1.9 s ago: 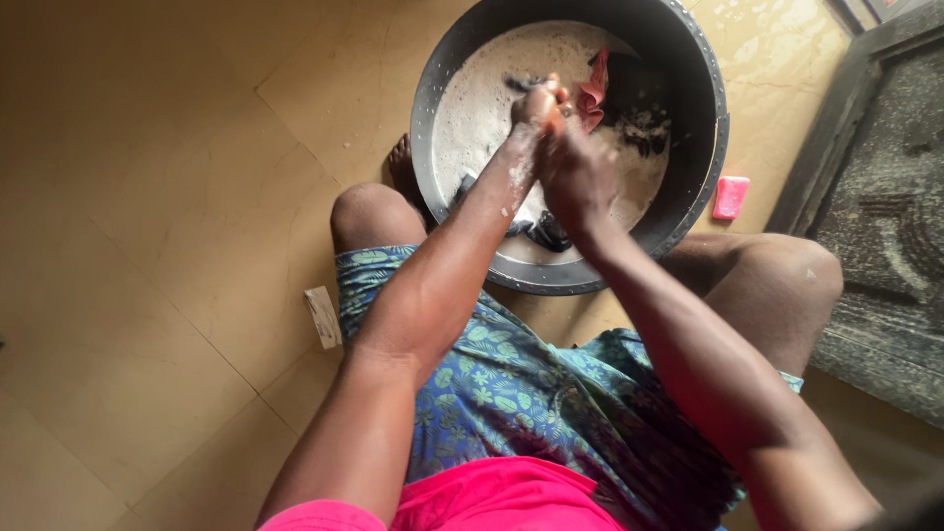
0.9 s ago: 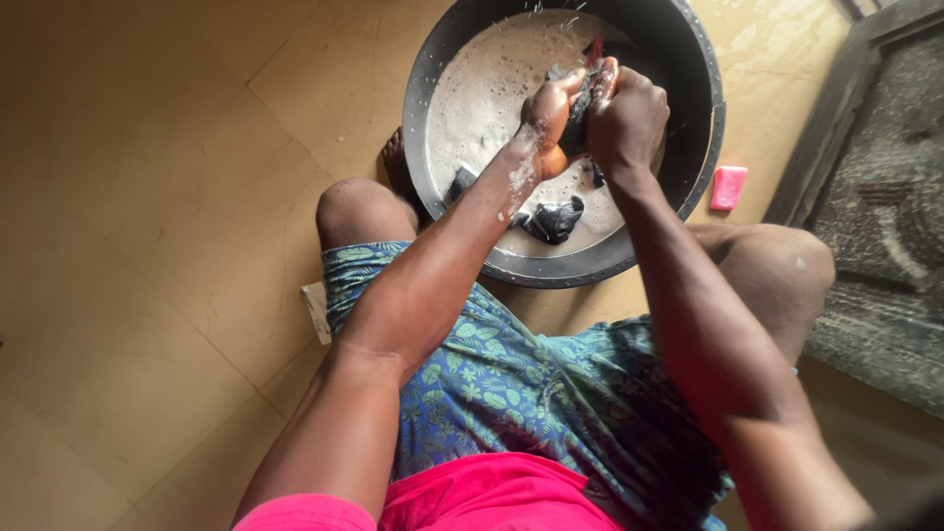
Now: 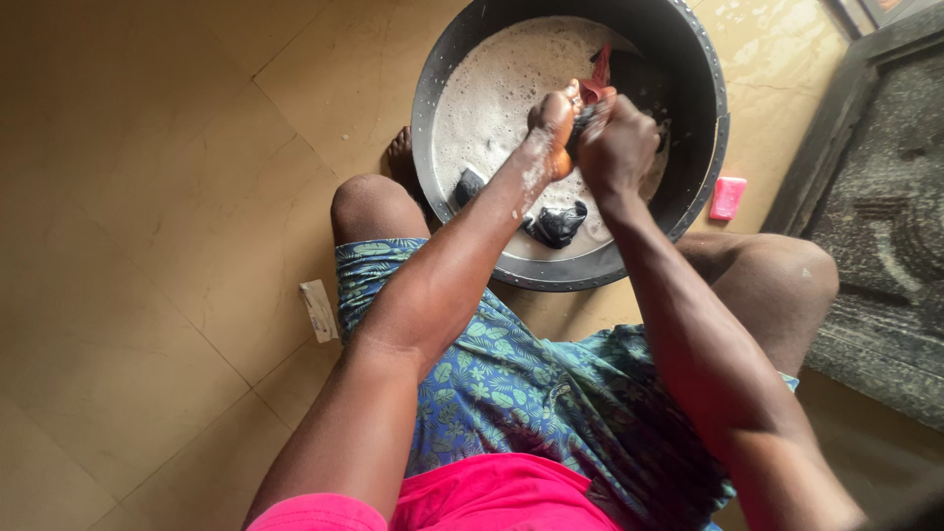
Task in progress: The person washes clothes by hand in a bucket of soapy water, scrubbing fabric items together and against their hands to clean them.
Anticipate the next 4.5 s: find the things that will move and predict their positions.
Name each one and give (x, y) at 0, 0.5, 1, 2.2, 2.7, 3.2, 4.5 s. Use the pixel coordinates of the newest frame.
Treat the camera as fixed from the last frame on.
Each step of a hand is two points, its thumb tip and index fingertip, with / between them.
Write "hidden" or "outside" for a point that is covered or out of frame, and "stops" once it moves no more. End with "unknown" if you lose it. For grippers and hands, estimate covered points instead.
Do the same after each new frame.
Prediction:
left hand: (571, 69)/(594, 94) (576, 65)/(583, 94) (566, 70)/(581, 90) (573, 56)/(589, 75) (575, 60)/(601, 76) (573, 65)/(587, 79) (581, 53)/(604, 66)
right hand: (598, 86)/(585, 116) (570, 119)/(571, 136) (596, 85)/(602, 107) (543, 129)/(550, 158) (591, 79)/(594, 117) (627, 56)/(614, 102) (612, 54)/(600, 85)

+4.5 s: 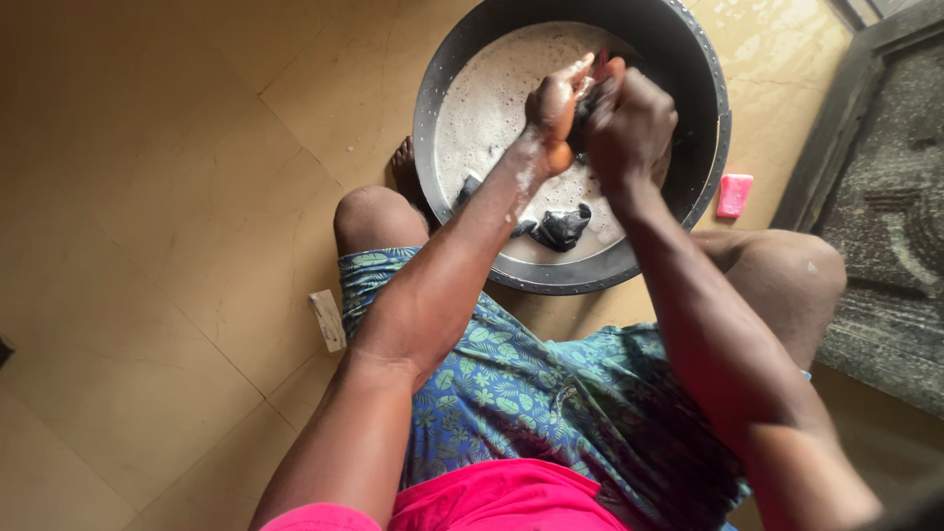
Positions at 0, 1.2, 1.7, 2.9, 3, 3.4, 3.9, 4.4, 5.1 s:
black lace garment: (583, 118) (569, 114) (594, 113) (627, 109) (615, 106) (577, 116) (576, 120) (586, 93) (614, 84)
left hand: (581, 61)/(604, 73) (566, 94)/(582, 77) (575, 64)/(609, 79) (621, 82)/(626, 87) (606, 65)/(610, 75) (564, 36)/(574, 74) (554, 132)/(590, 57) (547, 5)/(543, 28) (549, 15)/(504, 52)
right hand: (612, 62)/(600, 93) (555, 111)/(565, 143) (633, 46)/(618, 81) (654, 79)/(656, 82) (645, 77)/(643, 89) (599, 83)/(604, 108) (560, 125)/(567, 138) (693, 44)/(650, 87) (722, 69)/(718, 53)

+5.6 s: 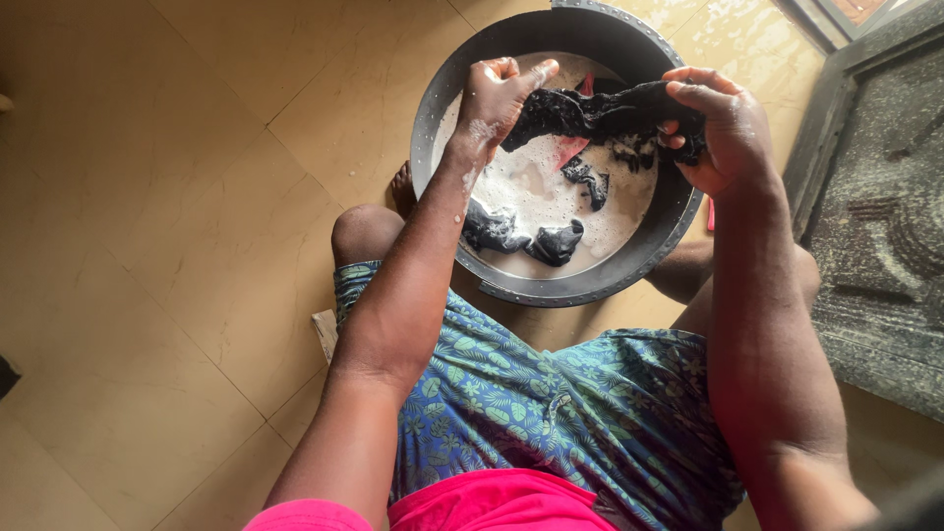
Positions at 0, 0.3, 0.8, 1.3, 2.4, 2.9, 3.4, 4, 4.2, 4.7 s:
black lace garment: (597, 114) (610, 142) (603, 148) (580, 138) (597, 127) (599, 128) (589, 108) (581, 110) stops
left hand: (552, 65)/(508, 93) (603, 167)/(601, 99) (601, 155)/(594, 140) (576, 110)/(580, 99) (586, 105)/(586, 110) (591, 106)/(586, 116) (564, 62)/(580, 100) (539, 44)/(578, 45) stops
right hand: (673, 90)/(670, 77) (627, 117)/(624, 107) (631, 114)/(624, 114) (605, 139)/(607, 127) (636, 106)/(636, 110) (635, 104)/(634, 108) (607, 135)/(604, 126) (596, 152)/(588, 141) stops

